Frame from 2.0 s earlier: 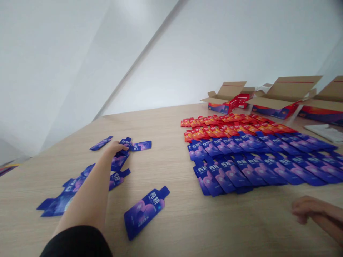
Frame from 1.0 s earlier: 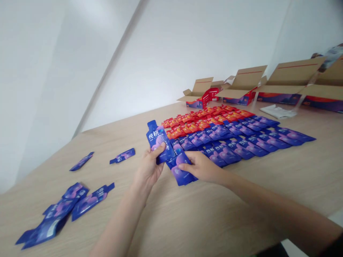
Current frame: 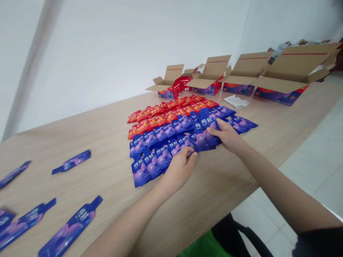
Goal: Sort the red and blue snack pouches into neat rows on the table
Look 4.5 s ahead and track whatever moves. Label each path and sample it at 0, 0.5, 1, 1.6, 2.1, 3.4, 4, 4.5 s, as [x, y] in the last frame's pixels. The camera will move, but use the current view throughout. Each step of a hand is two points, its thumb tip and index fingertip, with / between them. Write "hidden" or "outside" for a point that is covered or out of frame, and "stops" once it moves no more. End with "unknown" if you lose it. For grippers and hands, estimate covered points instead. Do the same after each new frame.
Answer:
pair of blue snack pouches: [206, 130] [203, 135] [198, 136] hidden hidden hidden hidden hidden
blue snack pouch: [70, 230] [70, 230] [70, 230] [77, 229] [108, 204] [220, 132] hidden hidden
blue snack pouch: [73, 162] [73, 162] [73, 162] [73, 162] [73, 162] [73, 162] [79, 163] [88, 157]
left hand: [195, 153]/[198, 154] [195, 155]/[194, 143] [194, 155]/[195, 145] [72, 238]/[68, 231] [109, 198]/[108, 209] [141, 174]/[146, 174] [68, 167]/[62, 160] [85, 158]/[85, 159]
right hand: [205, 129]/[204, 122] [200, 135]/[201, 123] [203, 139]/[194, 132] [164, 171]/[159, 179] [147, 206]/[135, 197] [228, 143]/[216, 136] [176, 172]/[169, 172] [172, 172]/[161, 173]

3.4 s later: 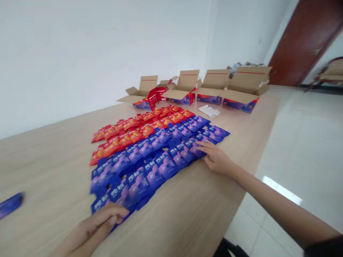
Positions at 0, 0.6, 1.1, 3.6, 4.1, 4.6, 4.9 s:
blue snack pouch: [8, 206] outside [18, 208] hidden hidden hidden hidden
blue snack pouch: outside outside outside outside outside [128, 232] [156, 207]
left hand: [103, 225]/[113, 220] outside [5, 215]/[7, 215] outside outside outside/[128, 247] [153, 253]/[163, 226]
right hand: [207, 157]/[195, 150] [152, 211]/[143, 212] [147, 213]/[132, 218] unknown

